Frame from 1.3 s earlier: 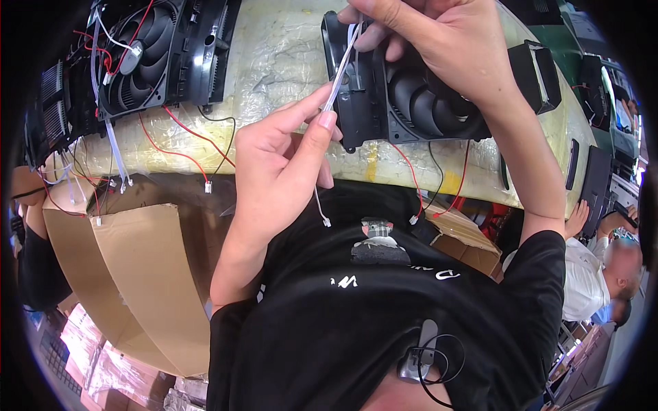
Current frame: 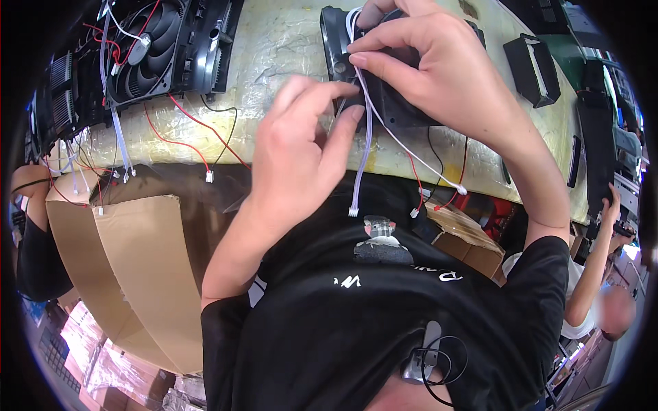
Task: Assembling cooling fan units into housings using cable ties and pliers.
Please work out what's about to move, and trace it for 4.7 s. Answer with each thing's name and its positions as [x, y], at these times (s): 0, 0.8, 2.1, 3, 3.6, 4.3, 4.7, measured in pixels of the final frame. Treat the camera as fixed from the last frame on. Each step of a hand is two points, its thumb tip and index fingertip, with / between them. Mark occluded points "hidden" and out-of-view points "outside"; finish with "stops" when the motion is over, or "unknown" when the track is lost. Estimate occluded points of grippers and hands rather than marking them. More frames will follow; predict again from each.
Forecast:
black cooling fan unit with wires: [403, 82] [403, 82] [423, 95] [431, 67] stops
green-handled cutting pliers: [506, 170] [506, 170] [506, 170] [506, 170] [506, 170] [377, 99] [492, 116]
left hand: [351, 113]/[347, 94] [353, 87]/[353, 73] [342, 91]/[330, 71] [341, 115]/[345, 82] [343, 88]/[341, 80] [330, 80]/[331, 79] [246, 197]/[248, 197]
right hand: [372, 56]/[369, 50] [381, 64]/[355, 49] [368, 79]/[362, 70] [495, 115]/[501, 103] [505, 144]/[508, 107] [440, 131]/[410, 80] [498, 124]/[509, 107]

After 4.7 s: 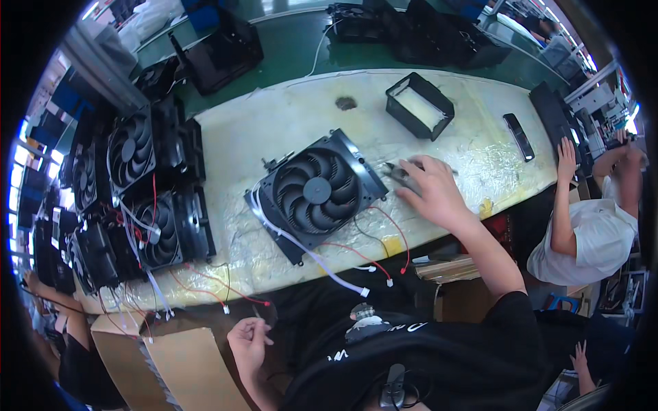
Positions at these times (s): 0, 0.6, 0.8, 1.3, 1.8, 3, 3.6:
black cooling fan unit with wires: [316, 193] [316, 193] [316, 193] [316, 193] [347, 227] [399, 236] [376, 224]
large black plastic housing: [437, 36] [415, 27] [431, 0] [394, 152] [271, 138] [303, 179] [290, 163]
left hand: [261, 322]/[263, 322] [256, 325]/[253, 330] [302, 345]/[281, 321] [224, 63]/[282, 48] [74, 79]/[114, 52] [287, 212]/[266, 199] [279, 233]/[278, 208]
right hand: [409, 181]/[409, 160] [416, 17]/[420, 19] outside [406, 241]/[402, 197] [393, 228]/[365, 201] [457, 247]/[419, 228] [415, 245]/[389, 228]

